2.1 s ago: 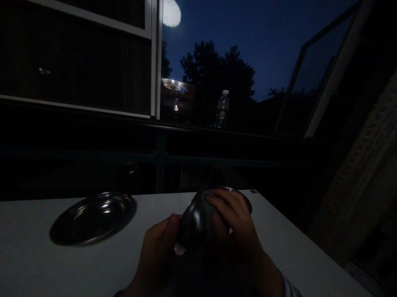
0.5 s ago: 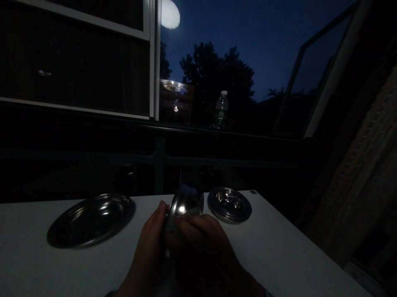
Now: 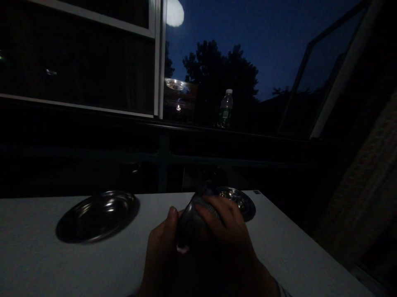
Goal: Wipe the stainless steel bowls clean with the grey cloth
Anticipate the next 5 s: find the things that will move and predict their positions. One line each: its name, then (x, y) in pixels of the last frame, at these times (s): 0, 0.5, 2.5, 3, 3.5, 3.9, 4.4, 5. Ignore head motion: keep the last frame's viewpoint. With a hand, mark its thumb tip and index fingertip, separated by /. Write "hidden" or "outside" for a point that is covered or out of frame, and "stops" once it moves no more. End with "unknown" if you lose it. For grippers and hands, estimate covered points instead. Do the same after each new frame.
small round stainless steel bowl: (195, 220) (195, 223) (197, 229) (197, 226) (195, 225) (191, 226) (190, 226) (195, 224)
grey cloth: (208, 214) (203, 215) (216, 214) (221, 230) (216, 224) (207, 217) (207, 217) (212, 215)
left hand: (180, 205)/(187, 239) (178, 206)/(195, 223) (179, 206)/(190, 235) (180, 206)/(184, 233) (184, 211)/(182, 232) (180, 204)/(181, 221) (177, 205)/(181, 219) (181, 205)/(177, 231)
right hand: (201, 225)/(196, 206) (203, 228)/(196, 214) (209, 218)/(201, 203) (222, 203)/(213, 193) (217, 206)/(209, 193) (204, 221)/(194, 205) (202, 224)/(193, 207) (215, 215)/(206, 196)

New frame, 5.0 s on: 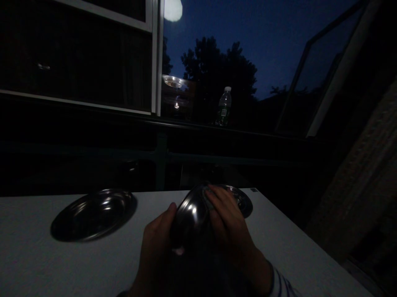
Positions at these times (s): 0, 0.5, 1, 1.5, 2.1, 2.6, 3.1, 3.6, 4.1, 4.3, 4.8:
grey cloth: (209, 212) (212, 209) (209, 208) (199, 206) (199, 207) (208, 209) (219, 217) (212, 211) (198, 219) (215, 207) (205, 211)
left hand: (179, 203)/(175, 228) (176, 203)/(180, 236) (169, 202)/(183, 232) (168, 202)/(180, 227) (170, 205)/(176, 230) (177, 207)/(176, 236) (173, 204)/(178, 236) (168, 205)/(181, 240) (169, 207)/(183, 238) (169, 205)/(185, 240) (169, 200)/(181, 229)
right hand: (212, 212)/(204, 193) (215, 210)/(206, 192) (204, 222)/(198, 200) (192, 236)/(182, 223) (193, 241)/(183, 227) (208, 223)/(197, 212) (222, 208)/(210, 196) (214, 216)/(203, 203) (194, 228)/(189, 216) (210, 214)/(200, 201) (200, 225)/(191, 213)

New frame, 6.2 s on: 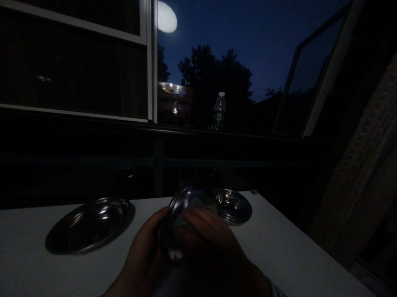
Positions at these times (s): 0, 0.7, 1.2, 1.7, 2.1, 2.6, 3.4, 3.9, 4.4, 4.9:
small round stainless steel bowl: (184, 223) (187, 219) (191, 227) (188, 227) (187, 226) (190, 228) (190, 229) (190, 227) (192, 225) (190, 229)
grey cloth: (192, 213) (189, 213) (206, 217) (206, 215) (204, 215) (197, 219) (210, 218) (196, 223) (204, 218) (204, 217)
left hand: (173, 208)/(176, 212) (175, 207)/(177, 232) (177, 209)/(181, 243) (172, 212)/(179, 235) (173, 206)/(175, 224) (179, 215)/(183, 240) (174, 211)/(184, 235) (177, 212)/(185, 234) (172, 209)/(182, 244) (177, 209)/(185, 235)
right hand: (187, 250)/(178, 234) (194, 234)/(185, 219) (205, 223)/(197, 210) (209, 222)/(199, 206) (203, 228)/(193, 212) (196, 235)/(188, 224) (209, 218)/(201, 203) (198, 235)/(188, 224) (199, 245)/(190, 236) (202, 231)/(191, 220)

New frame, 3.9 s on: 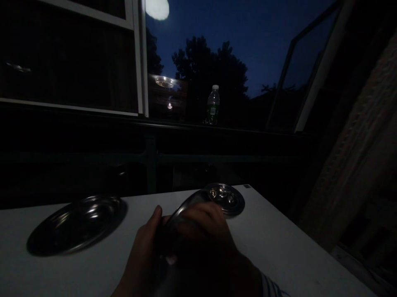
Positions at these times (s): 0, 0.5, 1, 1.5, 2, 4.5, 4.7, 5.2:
grey cloth: (189, 219) (196, 213) (196, 212) (198, 209) (206, 211) (203, 210) (188, 214) (187, 210)
left hand: (169, 208)/(177, 230) (162, 206)/(173, 240) (168, 206)/(176, 232) (169, 206)/(173, 228) (165, 201)/(174, 211) unknown
right hand: (190, 231)/(180, 220) (190, 241)/(181, 232) (195, 226)/(184, 216) (190, 235)/(182, 222) (203, 217)/(193, 204) (198, 216)/(189, 203) (172, 249)/(164, 236) (174, 243)/(168, 231)

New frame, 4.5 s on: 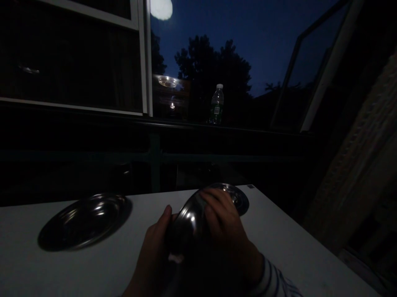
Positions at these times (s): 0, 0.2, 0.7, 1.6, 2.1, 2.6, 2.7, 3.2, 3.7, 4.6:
small round stainless steel bowl: hidden (190, 220) (188, 226) (187, 239) (188, 226) (188, 226) (186, 223) (191, 230) (188, 223) (183, 232)
grey cloth: (207, 210) (192, 213) (192, 209) (201, 204) (191, 210) (191, 209) (186, 214) (207, 212) (188, 213) (189, 216)
right hand: (202, 215)/(194, 202) (177, 247)/(169, 234) (179, 241)/(173, 229) (195, 228)/(186, 212) (176, 250)/(170, 233) (182, 239)/(174, 227) (174, 253)/(164, 245) (209, 203)/(199, 193) (172, 253)/(166, 235) (169, 257)/(162, 242)

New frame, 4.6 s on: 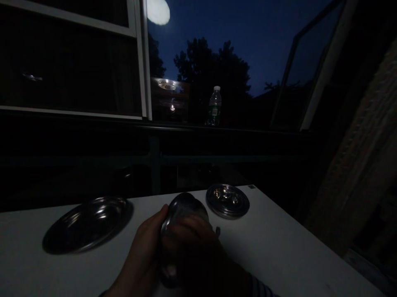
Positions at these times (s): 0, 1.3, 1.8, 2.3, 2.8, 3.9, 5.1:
small round stainless steel bowl: (183, 233) (183, 241) (182, 239) (175, 221) (176, 222) (175, 223) (188, 229)
grey cloth: (188, 218) (199, 205) (200, 209) (206, 204) (207, 207) (177, 226) (194, 212)
left hand: (173, 207)/(174, 218) (176, 206)/(178, 221) (168, 203)/(168, 214) (149, 198)/(154, 196) (150, 200)/(156, 199) (159, 201)/(163, 200) (181, 213)/(192, 220)
right hand: (168, 258)/(161, 243) (200, 222)/(188, 202) (204, 220)/(192, 199) (210, 210)/(203, 188) (212, 210)/(205, 191) (168, 271)/(154, 251) (195, 220)/(185, 201)

